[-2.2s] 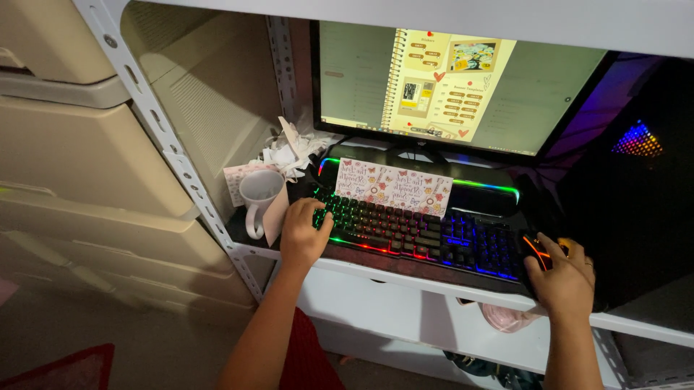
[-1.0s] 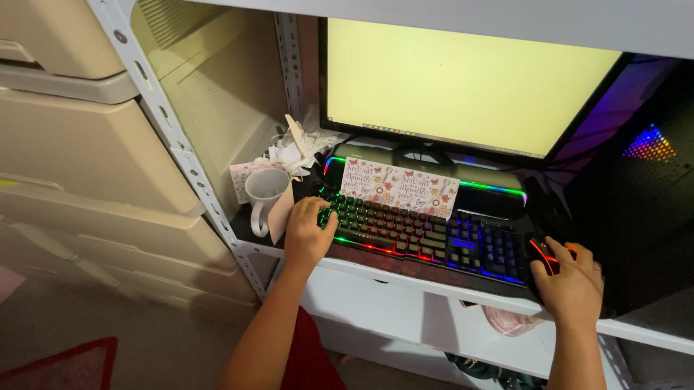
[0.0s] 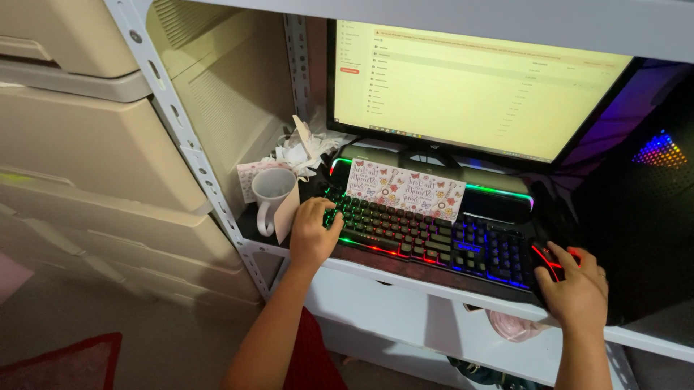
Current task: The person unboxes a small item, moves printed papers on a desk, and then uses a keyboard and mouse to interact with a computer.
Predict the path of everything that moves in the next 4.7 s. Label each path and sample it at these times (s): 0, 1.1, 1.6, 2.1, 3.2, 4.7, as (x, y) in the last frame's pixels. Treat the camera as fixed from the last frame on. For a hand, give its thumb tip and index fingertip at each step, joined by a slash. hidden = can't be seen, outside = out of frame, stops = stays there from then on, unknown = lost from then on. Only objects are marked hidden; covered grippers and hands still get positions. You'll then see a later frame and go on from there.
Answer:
right hand: (541, 271)/(552, 247) (543, 271)/(555, 249) (541, 271)/(554, 249) (541, 271)/(554, 249) (537, 271)/(546, 246) (544, 269)/(567, 242)

